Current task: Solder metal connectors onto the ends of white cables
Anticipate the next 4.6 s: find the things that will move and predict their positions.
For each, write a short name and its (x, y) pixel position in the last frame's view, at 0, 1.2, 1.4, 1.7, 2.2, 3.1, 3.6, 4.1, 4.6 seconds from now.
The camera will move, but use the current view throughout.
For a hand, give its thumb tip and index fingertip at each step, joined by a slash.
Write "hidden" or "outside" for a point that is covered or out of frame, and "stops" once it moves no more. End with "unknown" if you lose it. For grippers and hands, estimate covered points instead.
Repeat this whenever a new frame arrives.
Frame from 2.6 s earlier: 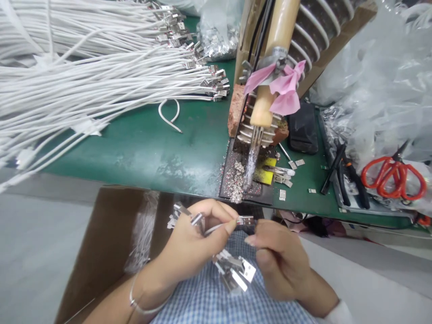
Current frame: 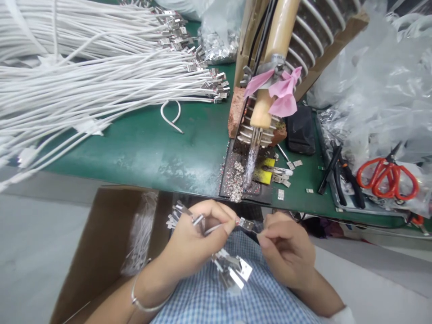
bunch of white cables with metal connectors: (212, 245) (216, 231) (216, 227) (217, 220) stops
thin solder wire: (255, 232) (253, 220) (252, 217) (253, 209) (253, 206) stops
left hand: (233, 222)/(230, 229) (235, 214)/(236, 218) (237, 209)/(236, 214) (238, 202)/(235, 204) (239, 197)/(234, 200) (238, 203)/(237, 206) (237, 200)/(237, 203) (238, 200)/(238, 201) (237, 207)/(238, 206)
right hand: (263, 240)/(263, 243) (259, 228)/(261, 238) (260, 225)/(262, 234) (258, 218)/(262, 225) (259, 215)/(260, 222) (257, 216)/(260, 223) (257, 212)/(259, 221) (255, 212)/(257, 217) (254, 215)/(254, 221)

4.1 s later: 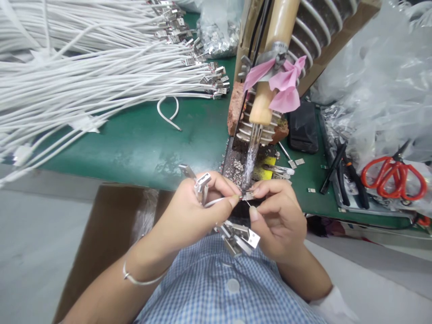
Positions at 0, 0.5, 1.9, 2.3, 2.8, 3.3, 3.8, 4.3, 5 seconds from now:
bunch of white cables with metal connectors: (214, 215) (214, 218) (211, 239) (214, 226) (215, 218) (215, 219) (216, 228) (216, 223) (216, 219)
thin solder wire: (249, 204) (249, 208) (257, 222) (247, 212) (248, 203) (246, 206) (249, 207) (248, 205) hidden
left hand: (236, 201)/(236, 202) (235, 207)/(236, 207) (235, 223)/(233, 228) (236, 210)/(234, 213) (238, 204)/(237, 207) (235, 206)/(235, 207) (237, 209)/(240, 216) (235, 207)/(239, 212) (236, 205)/(237, 210)
right hand: (253, 212)/(255, 219) (252, 215)/(253, 223) (265, 225)/(263, 230) (254, 220)/(253, 228) (253, 212)/(254, 217) (251, 213)/(252, 221) (252, 212)/(254, 220) (250, 208)/(253, 218) (249, 204)/(249, 212)

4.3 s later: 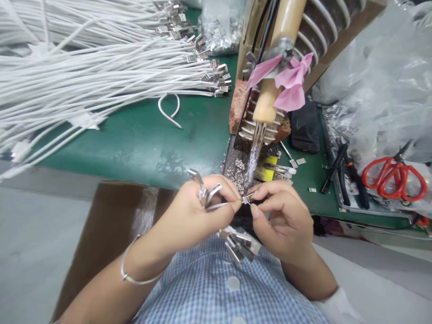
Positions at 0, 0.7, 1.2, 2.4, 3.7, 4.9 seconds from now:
bunch of white cables with metal connectors: (217, 221) (217, 218) (218, 236) (228, 307) (214, 250) (223, 256)
red-handled scissors: (388, 169) (388, 169) (388, 169) (388, 169) (388, 169) (421, 197)
thin solder wire: (250, 204) hidden hidden hidden (254, 229) hidden
left hand: (237, 206)/(241, 211) (238, 204)/(239, 209) (238, 218)/(239, 224) (257, 283)/(243, 282) (236, 223)/(231, 236) (242, 235)/(237, 246)
right hand: (252, 207)/(255, 217) (250, 203)/(251, 211) (251, 224)/(253, 231) (256, 270)/(261, 278) (259, 233)/(262, 235) (352, 210)/(367, 201)

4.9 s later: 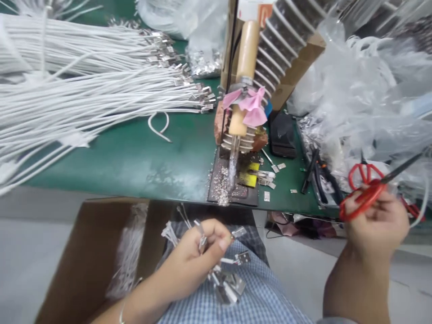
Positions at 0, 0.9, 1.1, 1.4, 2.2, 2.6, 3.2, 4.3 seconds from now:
bunch of white cables with metal connectors: (212, 262) (200, 266) (195, 266) (186, 265) (171, 267) (166, 273) (169, 271) (175, 274)
red-handled scissors: (375, 190) (244, 253) (239, 253) (240, 264) (224, 253) (226, 259) (219, 266) (223, 272)
left hand: (230, 240)/(226, 251) (219, 237)/(216, 248) (213, 236)/(212, 246) (203, 236)/(201, 245) (190, 236)/(190, 248) (186, 244)/(192, 249) (187, 241)/(193, 245) (189, 246)/(199, 250)
right hand: (327, 207)/(338, 198) (247, 254)/(239, 246) (240, 259)/(234, 250) (235, 301)/(227, 274) (229, 260)/(221, 253) (222, 273)/(218, 264) (210, 296)/(215, 271) (215, 295)/(219, 278)

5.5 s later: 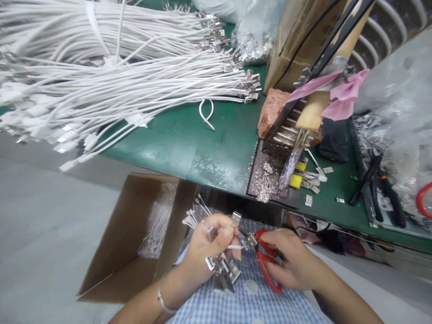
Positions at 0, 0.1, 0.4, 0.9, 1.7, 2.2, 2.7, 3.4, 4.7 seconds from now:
bunch of white cables with metal connectors: (218, 253) (218, 253) (218, 253) (227, 257) (223, 245) (231, 251) (237, 255) (237, 255) (237, 250)
red-handled scissors: (261, 252) (261, 252) (263, 248) (271, 245) (252, 258) (308, 252) (282, 250) (279, 250) (274, 255)
left hand: (234, 230)/(234, 236) (234, 231)/(235, 236) (236, 229)/(238, 237) (245, 234)/(244, 243) (242, 223)/(240, 230) (245, 228)/(249, 230) (258, 231)/(256, 238) (260, 231)/(256, 242) (253, 227)/(251, 235)
right hand: (264, 256)/(257, 247) (265, 255)/(257, 246) (269, 252)/(260, 247) (283, 248)/(274, 247) (241, 265)/(243, 253) (299, 264)/(298, 242) (286, 253)/(278, 245) (284, 252)/(275, 247) (270, 263)/(268, 250)

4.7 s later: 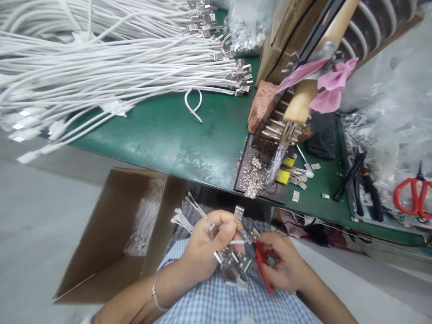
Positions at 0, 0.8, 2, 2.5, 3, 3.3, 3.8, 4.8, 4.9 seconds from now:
bunch of white cables with metal connectors: (221, 248) (221, 250) (223, 251) (232, 257) (233, 272) (234, 277) (228, 265) (231, 254) (231, 254)
red-handled scissors: (259, 253) (258, 250) (378, 228) (386, 179) stops
thin solder wire: hidden hidden hidden hidden (272, 236) (276, 232) (280, 224) (257, 224) (257, 224)
left hand: (238, 225)/(237, 232) (236, 228)/(235, 235) (239, 230)/(240, 235) (252, 236)/(244, 243) (258, 266)/(257, 277) (258, 270)/(257, 280) (251, 244)/(246, 256) (247, 234)/(248, 242) (246, 233)/(247, 245)
right hand: (256, 260)/(254, 247) (256, 256)/(252, 245) (346, 226)/(354, 219) unknown

